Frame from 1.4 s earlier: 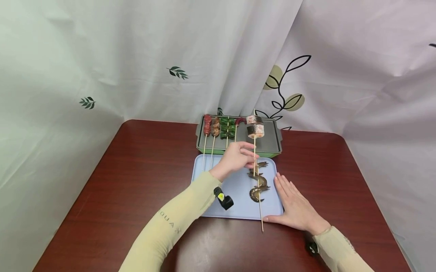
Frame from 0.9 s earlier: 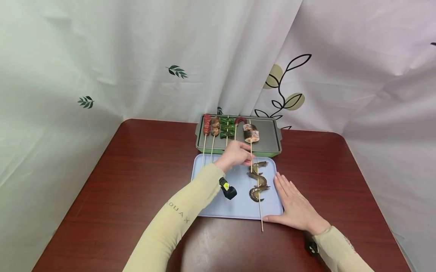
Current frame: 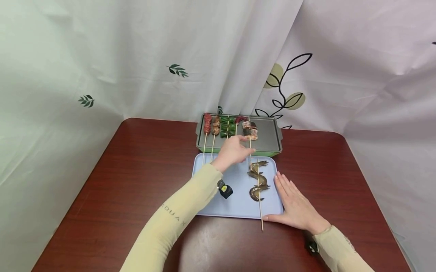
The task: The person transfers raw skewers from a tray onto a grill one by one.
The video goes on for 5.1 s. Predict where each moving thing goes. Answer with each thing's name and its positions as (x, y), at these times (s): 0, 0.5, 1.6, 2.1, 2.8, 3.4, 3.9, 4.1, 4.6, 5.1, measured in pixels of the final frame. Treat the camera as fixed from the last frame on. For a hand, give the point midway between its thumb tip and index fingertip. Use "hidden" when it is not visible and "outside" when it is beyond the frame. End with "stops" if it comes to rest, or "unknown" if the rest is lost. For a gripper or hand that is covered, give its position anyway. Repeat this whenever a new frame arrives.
raw shrimp skewer: (258, 181) (258, 181) (258, 181) (258, 181) (257, 179) (266, 174) (270, 141) (272, 131) (267, 129) (266, 131)
left hand: (249, 146) (258, 163) (259, 208) (260, 210) (255, 209) (260, 206) (263, 172) (268, 159) (269, 148) (268, 151)

